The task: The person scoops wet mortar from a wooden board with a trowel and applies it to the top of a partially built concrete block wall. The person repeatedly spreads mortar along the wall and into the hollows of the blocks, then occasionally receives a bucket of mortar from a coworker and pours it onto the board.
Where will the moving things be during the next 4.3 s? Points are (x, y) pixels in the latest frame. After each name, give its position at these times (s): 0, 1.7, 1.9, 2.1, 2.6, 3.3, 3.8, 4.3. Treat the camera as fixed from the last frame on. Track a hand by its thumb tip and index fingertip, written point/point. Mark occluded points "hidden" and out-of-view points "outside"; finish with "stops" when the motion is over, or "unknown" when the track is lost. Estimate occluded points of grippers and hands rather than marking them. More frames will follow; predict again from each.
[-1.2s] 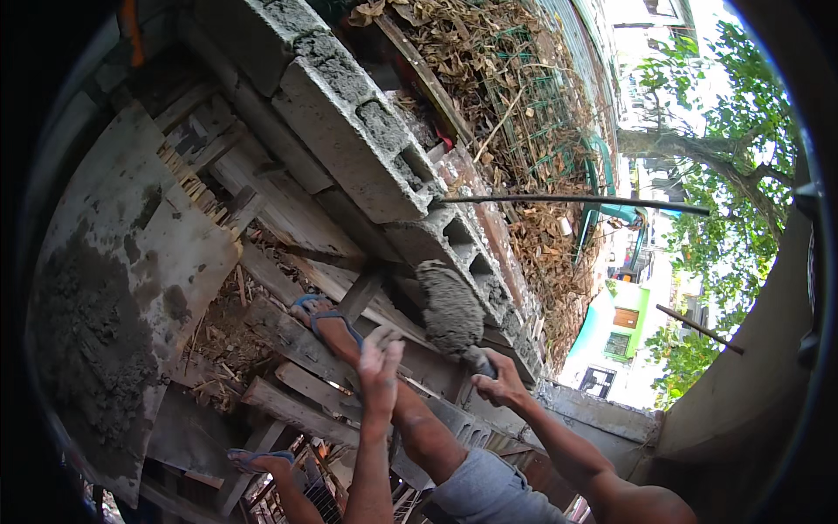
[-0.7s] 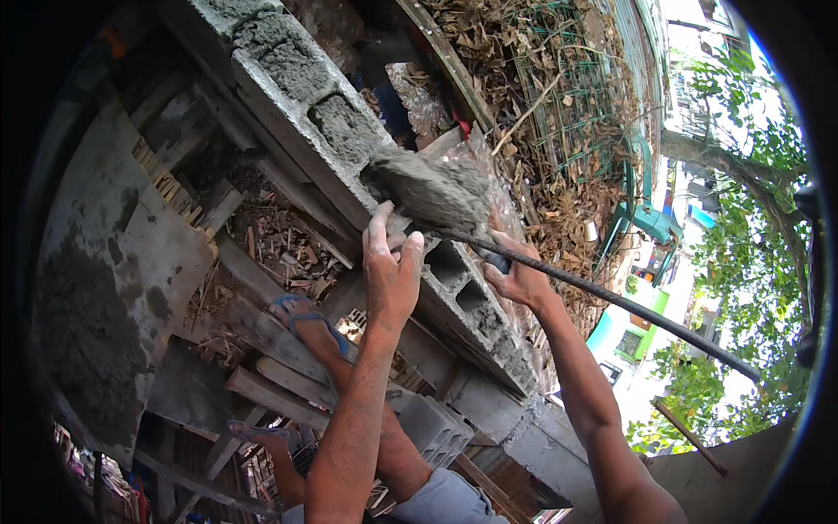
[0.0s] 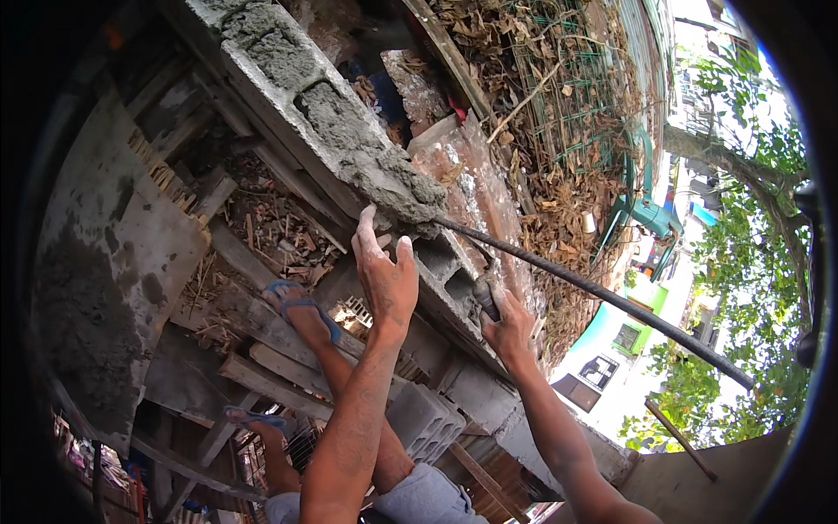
metal masonry trowel: (471, 270) (500, 264) (507, 257) (517, 230) (441, 188) (483, 282) (489, 264) (409, 289)
left hand: (402, 241)/(372, 209) (379, 250)/(367, 230) (381, 253)/(364, 229) (377, 236)/(351, 207) (375, 222)/(353, 176) (435, 270)/(411, 230) (386, 248)/(369, 217) (313, 252)/(302, 238)
right hand: (486, 313)/(489, 286) (529, 300)/(527, 278) (518, 296)/(526, 271) (514, 284)/(524, 251) (491, 225)/(476, 198) (506, 332)/(508, 308) (520, 302)/(516, 280) (416, 344)/(427, 321)

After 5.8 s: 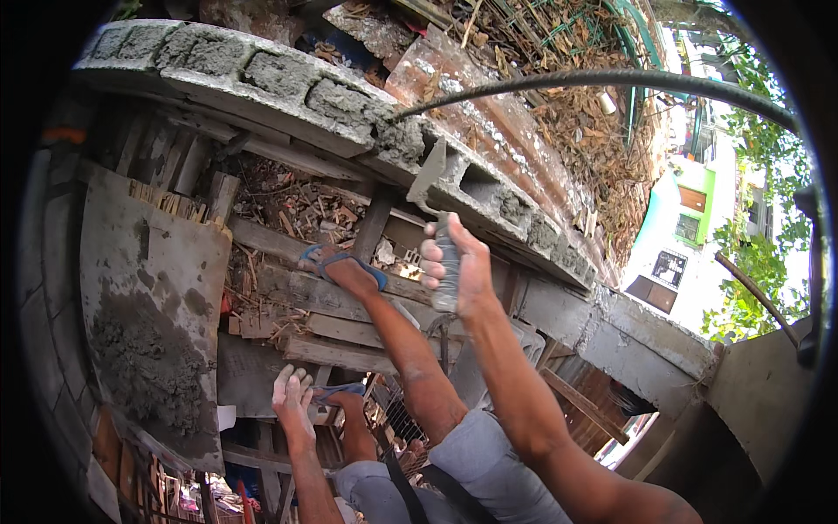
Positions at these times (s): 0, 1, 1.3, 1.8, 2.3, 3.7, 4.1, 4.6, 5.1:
metal masonry trowel: (433, 207) (449, 171) (456, 165) (349, 131) (380, 272) (166, 391) (183, 392) (469, 229) (493, 171)
left hand: (291, 378)/(289, 367) (308, 433)/(304, 421) (314, 441)/(313, 430) (332, 441)/(330, 432) (342, 414)/(346, 412) (292, 424)/(290, 416) (298, 418)/(299, 408) (429, 257)/(416, 231) (463, 168)/(439, 158)
right hand: (455, 218)/(430, 233) (423, 180)/(429, 184) (441, 179)/(446, 185) (403, 156)/(375, 162) (255, 334)/(269, 314) (191, 397)/(195, 394) (216, 403)/(214, 396) (497, 290)/(498, 268) (533, 237)/(535, 202)

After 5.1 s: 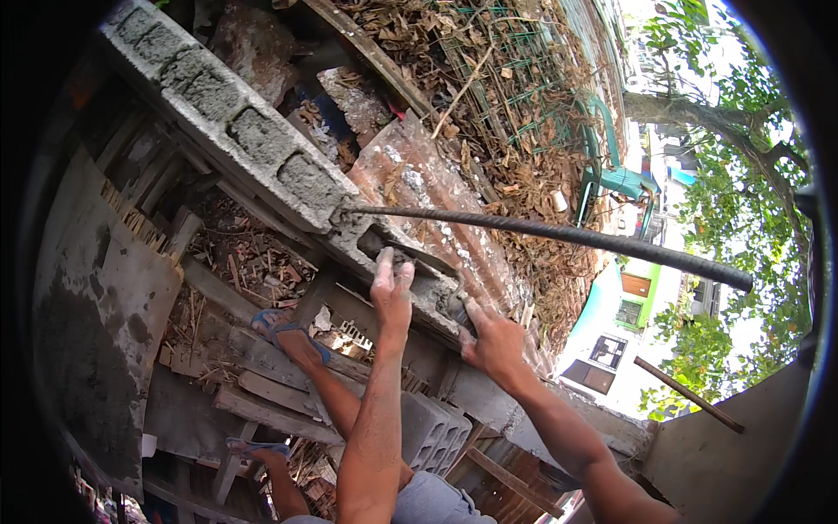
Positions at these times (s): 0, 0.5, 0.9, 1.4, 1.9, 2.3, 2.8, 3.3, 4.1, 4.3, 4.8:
metal masonry trowel: (435, 270) (402, 344) (497, 359) (424, 345) (438, 344) (450, 364) (490, 337) (489, 334) (500, 337) (454, 369) (233, 384)
left hand: (408, 264)/(387, 249) (361, 279)/(363, 280) (363, 287)/(368, 283) (362, 286)/(374, 277) (360, 282)/(379, 288) (359, 282)/(379, 279) (357, 286)/(378, 290) (363, 283)/(373, 282) (362, 290)/(371, 285) (314, 323)/(328, 316) (260, 459)/(254, 450)
right hand: (464, 335)/(470, 303) (399, 389)/(417, 369) (458, 343)/(474, 333) (414, 317)/(423, 309) (417, 305)/(424, 294) (431, 310)/(442, 299) (476, 315)/(486, 308) (468, 308)/(480, 299) (457, 320)/(470, 306) (427, 379)/(426, 366) (277, 413)/(270, 392)

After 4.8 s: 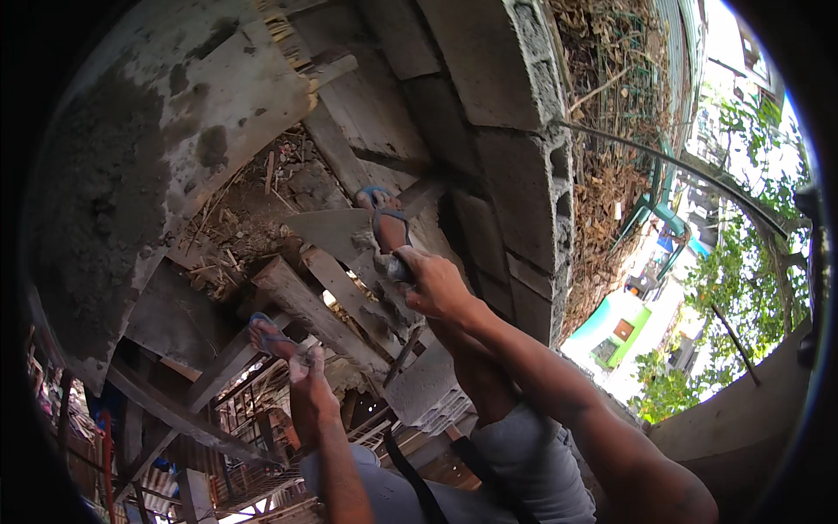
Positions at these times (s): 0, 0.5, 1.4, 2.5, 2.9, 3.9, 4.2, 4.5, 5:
metal masonry trowel: (351, 240) (204, 214) (102, 226) (100, 234) (96, 190) (574, 192) (602, 217) (580, 222) (561, 143)
left hand: (316, 354)/(305, 343) (278, 343)/(288, 333) (246, 344)/(258, 334) (225, 348)/(239, 337) (213, 331)/(226, 319) (580, 198)/(545, 178) (568, 202)/(544, 176) (566, 227)/(552, 196) (557, 195)/(537, 170)
right hand: (402, 287)/(404, 260) (242, 259)/(244, 234) (125, 248)/(131, 239) (115, 256)/(119, 240) (117, 244)/(118, 225) (583, 247)/(589, 232) (603, 258)/(613, 236) (596, 260)/(597, 237) (605, 184)/(595, 160)

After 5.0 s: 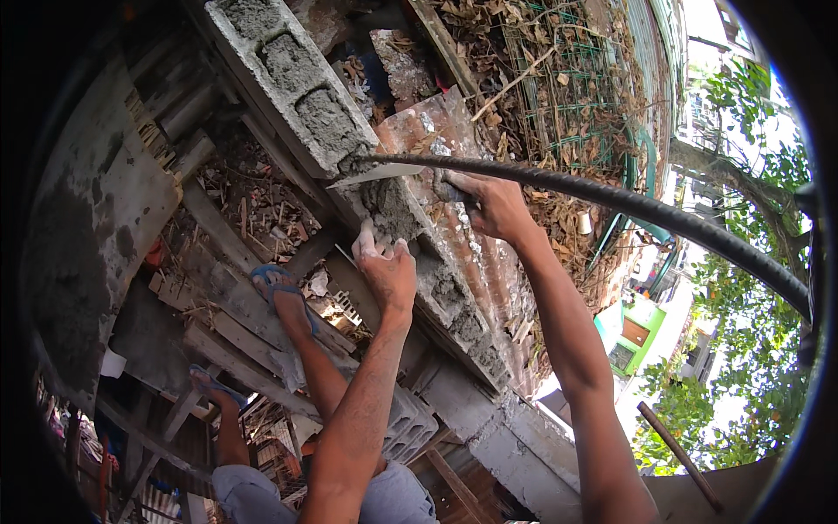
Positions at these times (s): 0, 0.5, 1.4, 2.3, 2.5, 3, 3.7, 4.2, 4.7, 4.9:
metal masonry trowel: (399, 174) (490, 309) (165, 216) (104, 258) (113, 289) (450, 293) (435, 302) (446, 279) (427, 291) (455, 325)
left hand: (397, 245)/(366, 219) (431, 305)/(417, 276) (223, 406)/(212, 391) (171, 409)/(174, 398) (170, 402)/(173, 388) (217, 392)/(218, 385) (235, 381)/(237, 372) (217, 396)/(215, 387) (204, 389)/(202, 377) (198, 399)/(197, 390)
right hand: (483, 211)/(458, 182) (505, 355)/(508, 331) (122, 315)/(125, 295) (76, 332)/(83, 334) (94, 374)/(105, 369) (423, 365)/(442, 341) (392, 334)/(411, 331) (457, 341)/(462, 322) (420, 348)/(433, 337) (436, 373)/(453, 360)

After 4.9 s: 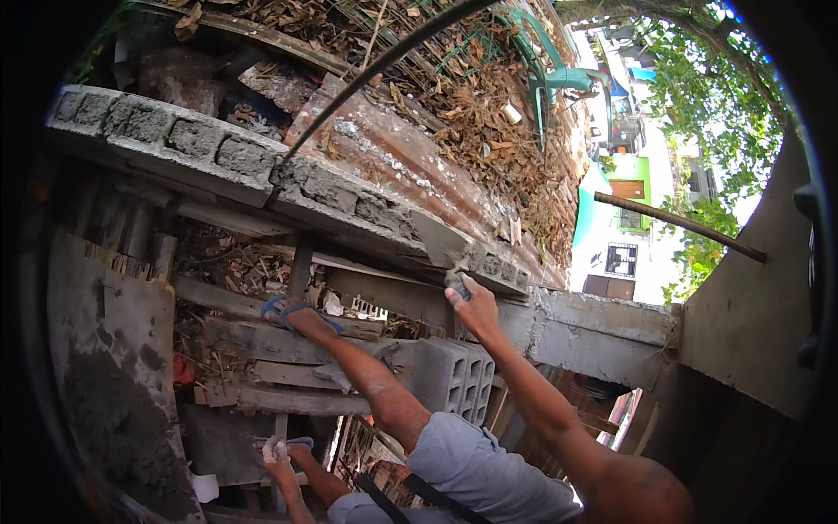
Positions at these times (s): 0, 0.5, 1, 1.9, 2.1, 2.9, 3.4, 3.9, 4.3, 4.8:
metal masonry trowel: (445, 252) (465, 266) (469, 259) (180, 485) (137, 457) (137, 457) (137, 457) (137, 457) (137, 457) hidden
left hand: (278, 442)/(274, 436) (287, 453)/(286, 453) (278, 501)/(270, 499) outside outside outside (178, 476)/(164, 458) (119, 305)/(118, 293) (120, 226)/(119, 213) (68, 202)/(72, 195)
right hand: (446, 292)/(456, 276) (474, 304)/(487, 285) (469, 296)/(486, 286) outside outside (539, 429)/(538, 417) (499, 397)/(496, 386) (98, 277)/(96, 255) unknown

